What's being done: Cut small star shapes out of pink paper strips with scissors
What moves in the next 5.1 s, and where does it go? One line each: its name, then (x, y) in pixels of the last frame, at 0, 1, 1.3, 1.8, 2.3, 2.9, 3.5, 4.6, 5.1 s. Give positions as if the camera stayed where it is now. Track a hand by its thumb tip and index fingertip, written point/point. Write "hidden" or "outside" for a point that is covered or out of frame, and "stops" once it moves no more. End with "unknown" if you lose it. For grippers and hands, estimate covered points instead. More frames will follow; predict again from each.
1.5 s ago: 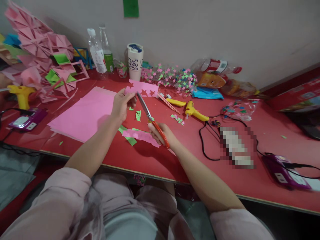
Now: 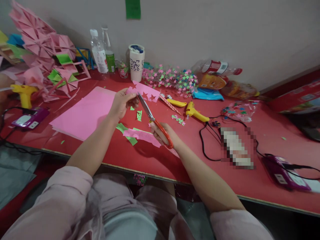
pink paper strip with star cutouts: (145, 92) (145, 89) (146, 83) (146, 89) (145, 88) (147, 84) (147, 86) (143, 93) (138, 90)
left hand: (136, 94)/(136, 95) (138, 95)/(135, 95) (141, 95)/(139, 99) (136, 97)/(132, 99) (136, 96)/(133, 99) (141, 95)/(138, 101) (142, 97)/(139, 101) (139, 94)/(138, 97) (135, 92)/(135, 97)

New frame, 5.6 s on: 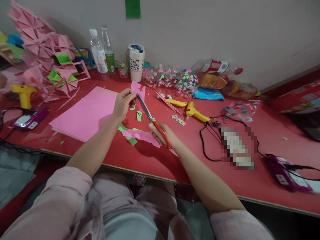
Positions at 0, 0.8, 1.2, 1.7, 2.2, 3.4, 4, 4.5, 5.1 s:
pink paper strip with star cutouts: (138, 91) (140, 93) (140, 92) (140, 93) (143, 95) (147, 95) (147, 94) (136, 88) (138, 87)
left hand: (136, 94)/(133, 99) (137, 95)/(134, 100) (137, 95)/(135, 100) (136, 95)/(134, 100) (135, 94)/(135, 99) (141, 94)/(140, 102) (140, 94)/(139, 100) (133, 90)/(132, 97) (134, 90)/(133, 95)

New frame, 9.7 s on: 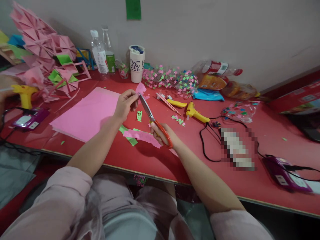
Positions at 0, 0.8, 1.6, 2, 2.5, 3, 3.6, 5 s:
pink paper strip with star cutouts: (141, 89) (142, 93) (141, 92) (143, 91) (137, 90) (135, 86) (133, 87) (136, 85)

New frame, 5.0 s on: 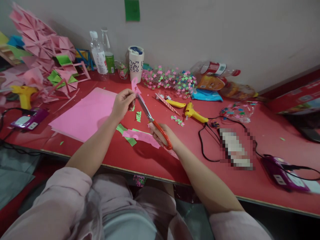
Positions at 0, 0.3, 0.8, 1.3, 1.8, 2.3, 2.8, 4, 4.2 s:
red-handled scissors: (153, 121) (153, 121) (154, 121) (152, 121) (152, 120) (153, 121) (152, 121) (183, 106) (181, 108)
pink paper strip with star cutouts: (135, 86) (135, 86) (136, 89) (140, 93) (141, 95) (143, 97) (143, 97) (161, 111) (161, 111)
left hand: (135, 95)/(134, 98) (134, 95)/(134, 98) (136, 95)/(135, 98) (136, 95)/(136, 97) (135, 98)/(135, 99) (136, 99)/(135, 98) (137, 98)/(136, 99) (148, 114)/(146, 117) (151, 125)/(148, 126)
right hand: (148, 122)/(153, 133) (147, 122)/(154, 132) (148, 121)/(153, 132) (148, 122)/(151, 133) (147, 123)/(151, 133) (147, 122)/(152, 132) (146, 123)/(153, 134) (166, 114)/(170, 120) (164, 113)/(170, 121)

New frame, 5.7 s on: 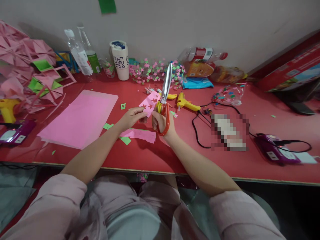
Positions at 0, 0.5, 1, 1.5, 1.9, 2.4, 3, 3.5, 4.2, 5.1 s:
red-handled scissors: (165, 101) (147, 113) (145, 114) (145, 115) (145, 114) (145, 114) (145, 114) stops
pink paper strip with star cutouts: (150, 103) (118, 76) (123, 77) (123, 77) (124, 77) (124, 78) (126, 79) (126, 80) (120, 80) (118, 82)
left hand: (147, 114)/(145, 119) (123, 90)/(123, 97) (126, 91)/(126, 98) (126, 92)/(126, 98) (125, 92)/(126, 97) (126, 90)/(127, 98) (125, 92)/(126, 99) stops
right hand: (150, 111)/(156, 117) (139, 118)/(150, 123) (138, 119)/(146, 126) (139, 117)/(147, 125) (140, 117)/(147, 125) (140, 116)/(146, 126) (139, 116)/(147, 125) (138, 117)/(146, 124) (139, 116)/(145, 126) (138, 117)/(144, 126)

